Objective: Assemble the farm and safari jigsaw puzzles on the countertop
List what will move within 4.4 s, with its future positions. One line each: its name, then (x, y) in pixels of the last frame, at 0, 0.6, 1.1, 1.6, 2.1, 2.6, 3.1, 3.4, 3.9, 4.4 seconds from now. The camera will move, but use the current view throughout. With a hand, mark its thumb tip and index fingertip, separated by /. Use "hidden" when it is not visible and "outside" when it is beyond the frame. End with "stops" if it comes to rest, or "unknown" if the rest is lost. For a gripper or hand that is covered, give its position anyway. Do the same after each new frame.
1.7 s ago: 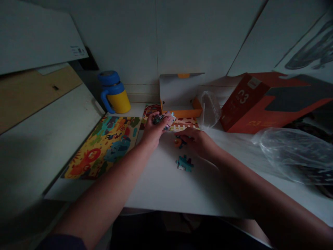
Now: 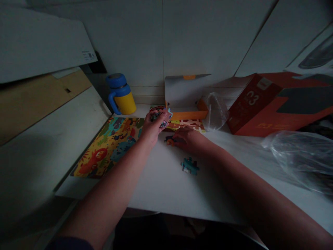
handful of puzzle pieces: (162, 119) (169, 123) (177, 130) (164, 120) (162, 118) (166, 121) (175, 127) (179, 130) (174, 127) (174, 126)
red puzzle piece: hidden hidden (189, 131) (187, 130) (169, 148) (160, 165) stops
pink and purple puzzle piece: hidden hidden hidden hidden hidden hidden hidden (192, 133) (203, 127) (205, 139)
left hand: (167, 114)/(159, 113) (175, 119)/(169, 116) (188, 133)/(181, 124) (168, 113)/(163, 113) (165, 112)/(161, 112) (170, 115)/(164, 114) (180, 124)/(174, 118) (188, 135)/(182, 123) (179, 123)/(174, 118) (179, 123)/(173, 118)
right hand: (174, 143)/(172, 140) (197, 146)/(193, 141) (192, 132)/(194, 132) (194, 129)/(192, 134) (174, 150)/(176, 148) (173, 156)/(175, 155) (186, 147)/(187, 143) (187, 136)/(193, 137) (198, 128)/(204, 129) (202, 137)/(208, 140)

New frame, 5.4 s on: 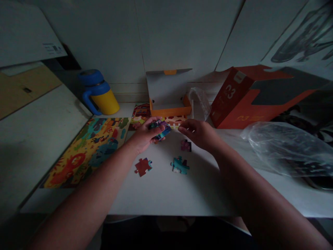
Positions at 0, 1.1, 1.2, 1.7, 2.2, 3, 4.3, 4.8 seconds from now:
teal puzzle piece: (180, 165) (180, 165) (180, 165) (180, 165) (180, 165) (180, 165) (171, 166) (172, 162)
purple, teal and green puzzle piece: hidden (184, 152) (181, 157) (186, 173) (181, 177) (181, 174) (182, 166) (184, 161)
left hand: (165, 127)/(162, 120) (164, 124)/(159, 118) (164, 124)/(159, 118) (164, 125)/(158, 118) (165, 125)/(159, 118) (164, 124)/(158, 118) (165, 125)/(159, 119) (174, 134)/(168, 125)
right hand: (180, 131)/(181, 133) (184, 151)/(185, 150) (180, 155)/(181, 154) (187, 169)/(189, 165) (179, 176)/(189, 173) (191, 142)/(194, 137) (182, 176)/(173, 160) (173, 144)/(170, 127)

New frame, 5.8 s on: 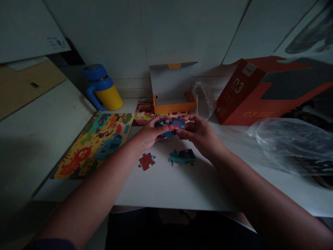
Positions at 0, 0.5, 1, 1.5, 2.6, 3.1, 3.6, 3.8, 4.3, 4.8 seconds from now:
dark blue and red puzzle pieces: (178, 125) (186, 119) (186, 117) (183, 123) (211, 130) (221, 133) (225, 135) stops
right hand: (178, 131)/(184, 122) (183, 120)/(182, 122) (190, 116)/(188, 124) (186, 118)/(184, 126) unknown

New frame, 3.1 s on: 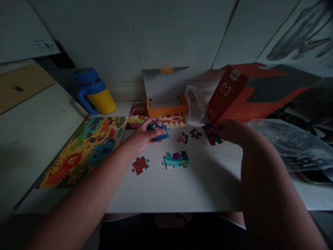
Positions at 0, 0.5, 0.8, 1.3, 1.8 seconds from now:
right hand: (212, 131)/(214, 135) (215, 134)/(221, 139) (217, 135)/(218, 137) unknown

